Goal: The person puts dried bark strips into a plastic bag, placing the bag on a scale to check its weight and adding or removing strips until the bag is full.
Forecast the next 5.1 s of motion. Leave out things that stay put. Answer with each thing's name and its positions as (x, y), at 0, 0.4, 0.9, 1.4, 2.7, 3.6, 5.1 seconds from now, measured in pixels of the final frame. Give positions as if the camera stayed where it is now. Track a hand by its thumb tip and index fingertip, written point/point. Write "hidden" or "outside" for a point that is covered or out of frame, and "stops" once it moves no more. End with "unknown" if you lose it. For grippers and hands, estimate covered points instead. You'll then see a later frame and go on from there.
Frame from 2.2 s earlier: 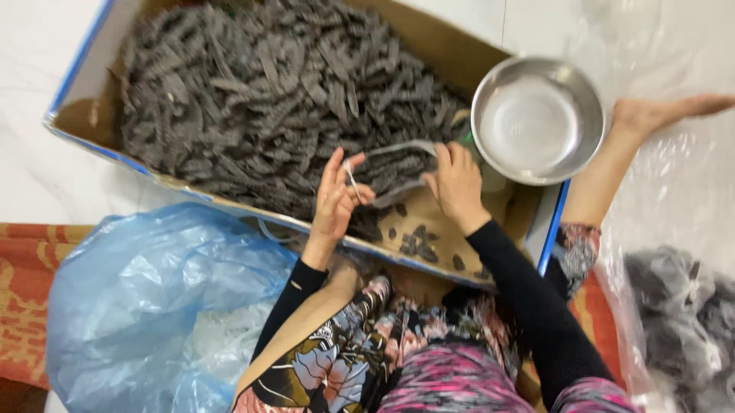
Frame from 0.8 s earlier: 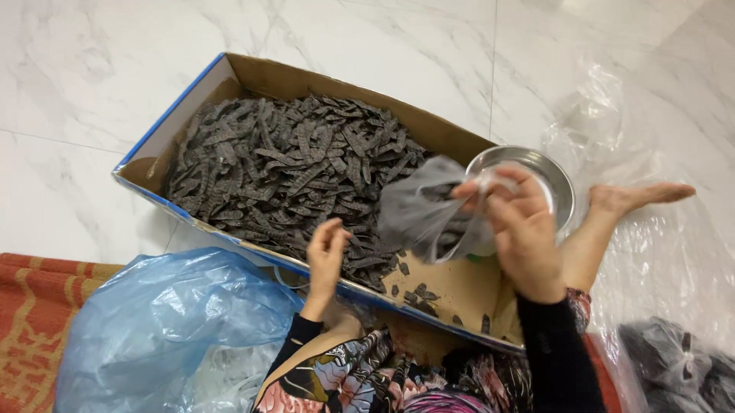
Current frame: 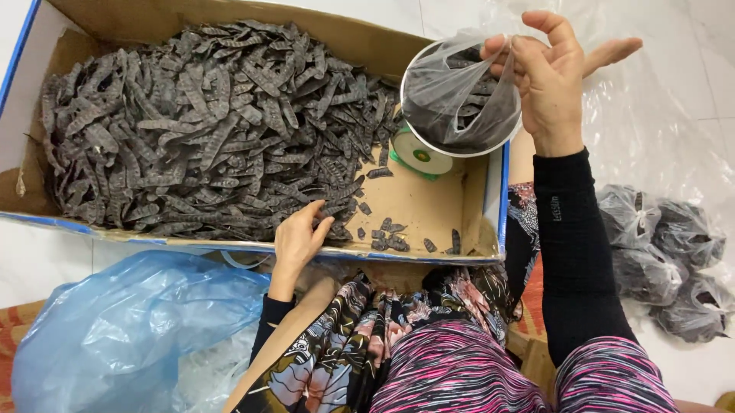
filled clear plastic bag of bark strips: (457, 98) (456, 95) (458, 92) (445, 74) (367, 191) (355, 211) (349, 216)
left hand: (330, 217)/(322, 200) (329, 219)/(320, 201) (329, 217)/(320, 199) (322, 204)/(315, 185) (341, 198)/(342, 196) (373, 212)/(375, 184) (356, 196)/(350, 195)
right hand: (521, 41)/(528, 18) (512, 53)/(518, 35) (508, 55)/(516, 34) (501, 28)/outside (420, 197)/(417, 190) (360, 206)/(359, 199) (350, 208)/(353, 197)

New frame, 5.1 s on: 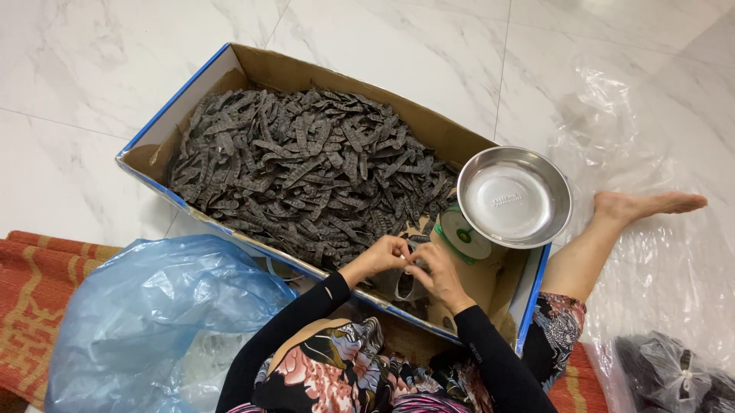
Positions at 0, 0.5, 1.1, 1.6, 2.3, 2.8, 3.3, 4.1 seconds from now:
filled clear plastic bag of bark strips: (402, 279) (401, 274) (410, 265) (409, 272) (405, 269) (406, 269) (407, 273) (404, 267)
right hand: (408, 269)/(413, 260) (418, 271)/(407, 259) (430, 255)/(432, 251) (429, 255)/(430, 251) (415, 261)/(418, 252) (416, 264)/(418, 259) (417, 259)/(421, 256) (418, 256)/(421, 258)

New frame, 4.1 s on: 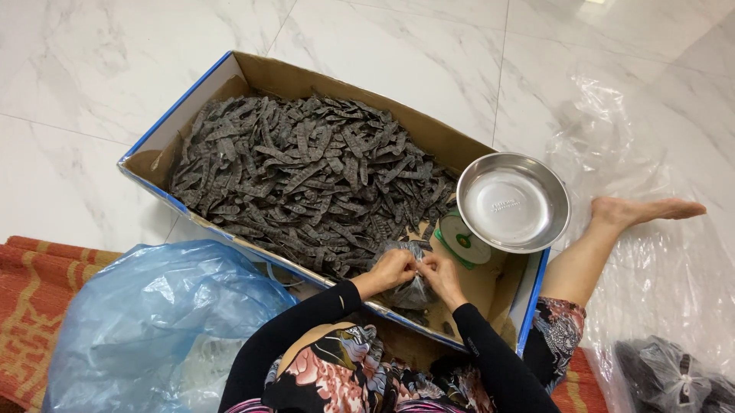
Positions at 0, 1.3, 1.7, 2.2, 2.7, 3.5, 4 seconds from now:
filled clear plastic bag of bark strips: (405, 275) (403, 269) (402, 267) (403, 267) (407, 270) (402, 263) (545, 247)
left hand: (413, 272)/(412, 268) (412, 271)/(409, 266) (411, 269)/(408, 268) (408, 272)/(407, 268) (405, 260)/(405, 255) (344, 219)/(349, 216) (313, 208)/(319, 212)
right hand: (419, 264)/(423, 266) (419, 270)/(418, 276) (417, 269)/(415, 274) (420, 274)/(418, 274) (409, 275)/(420, 281) (408, 255)/(418, 259) (583, 283)/(577, 291)

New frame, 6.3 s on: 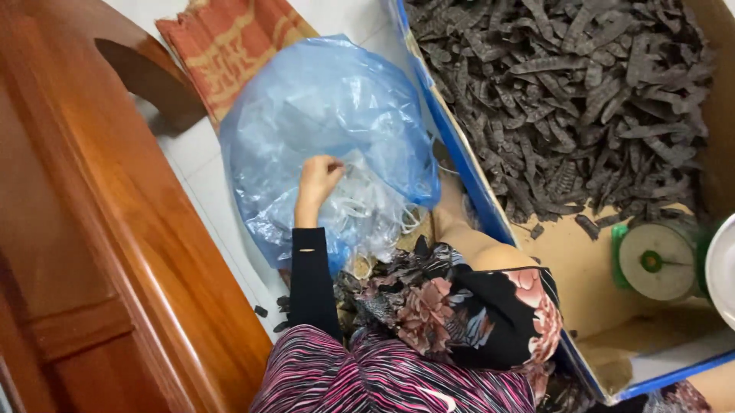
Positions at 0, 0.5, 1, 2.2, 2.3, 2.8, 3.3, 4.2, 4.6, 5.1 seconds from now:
thin clear plastic bag: (356, 193) (359, 197) (330, 188) (568, 215) (569, 233) (536, 243) (566, 239) (501, 238) (523, 262) (514, 258)
left hand: (341, 169)/(338, 165) (359, 159)/(353, 159) (300, 144)/(302, 148) (623, 191)/(616, 155) (613, 243)/(649, 185) (518, 225)/(518, 217) (540, 233)/(529, 235) (532, 209)/(527, 201) (511, 254)/(519, 252) (502, 261)/(503, 237)

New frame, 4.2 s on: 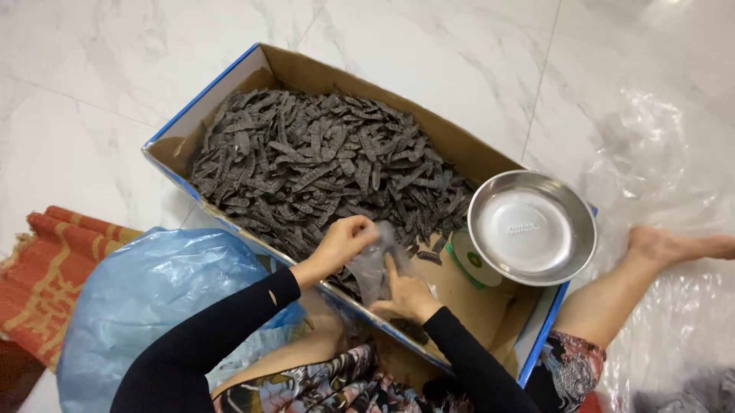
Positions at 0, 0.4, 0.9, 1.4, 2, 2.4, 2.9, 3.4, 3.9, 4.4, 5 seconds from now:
thin clear plastic bag: (377, 264) (414, 270) (406, 271) (419, 280) (444, 278) (452, 279) (391, 256) (350, 236) (342, 226) (356, 186) (362, 180)
left hand: (374, 232)/(371, 228) (398, 270)/(403, 264) (400, 279)/(393, 260) (386, 281)/(408, 270) (390, 279)/(392, 279) (400, 282)/(403, 279) (368, 255)/(385, 238) (298, 258)/(315, 240) (290, 228)/(306, 208) (311, 187)/(313, 162) (331, 204)/(323, 186)
right hand: (370, 310)/(393, 251) (389, 307)/(404, 267) (406, 310)/(406, 257) (415, 311)/(430, 271) (312, 227)/(319, 221) (330, 238)/(337, 221) (333, 189)/(342, 167) (317, 130)/(326, 103) (327, 189)/(332, 168) (353, 234)/(354, 200) (339, 263)/(327, 234)

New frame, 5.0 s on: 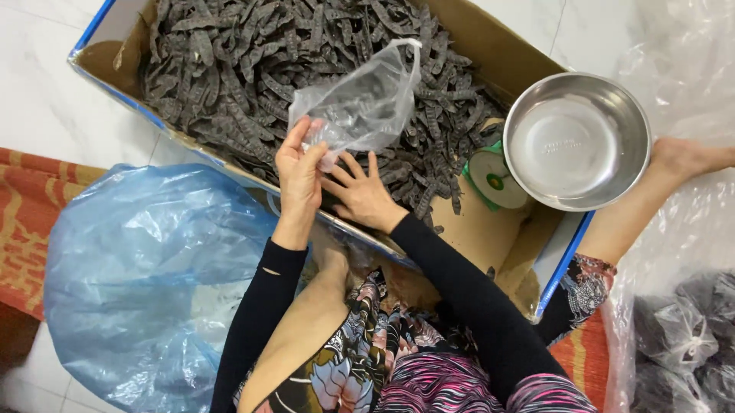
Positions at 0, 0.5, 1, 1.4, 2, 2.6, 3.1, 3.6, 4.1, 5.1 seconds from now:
thin clear plastic bag: (358, 106) (350, 122) (368, 132) (365, 131) (358, 136) (383, 107) (359, 106) (362, 107) (366, 123) (366, 127)
green scale with steel bowl: (563, 149) (568, 135) (569, 122) (568, 116) (581, 118) (589, 121) stops
handful of dried bark strips: hidden hidden hidden hidden hidden hidden hidden hidden (425, 168) (449, 191)
left hand: (322, 143)/(307, 116) (317, 158)/(304, 133) (331, 168)/(323, 139) (332, 169)/(323, 141) (324, 172)/(315, 145) (334, 153)/(324, 116) (321, 156)/(304, 116) (321, 163)/(303, 124) (326, 165)/(311, 128) (332, 170)/(316, 133)
right hand: (339, 210)/(320, 178) (495, 200)/(516, 183) (533, 181)/(542, 164) (535, 179)/(546, 159) (541, 185)/(557, 168) (395, 182)/(410, 175) (361, 181)/(358, 156) (350, 209)/(365, 186) (419, 176)/(421, 162) (437, 213)/(438, 191)

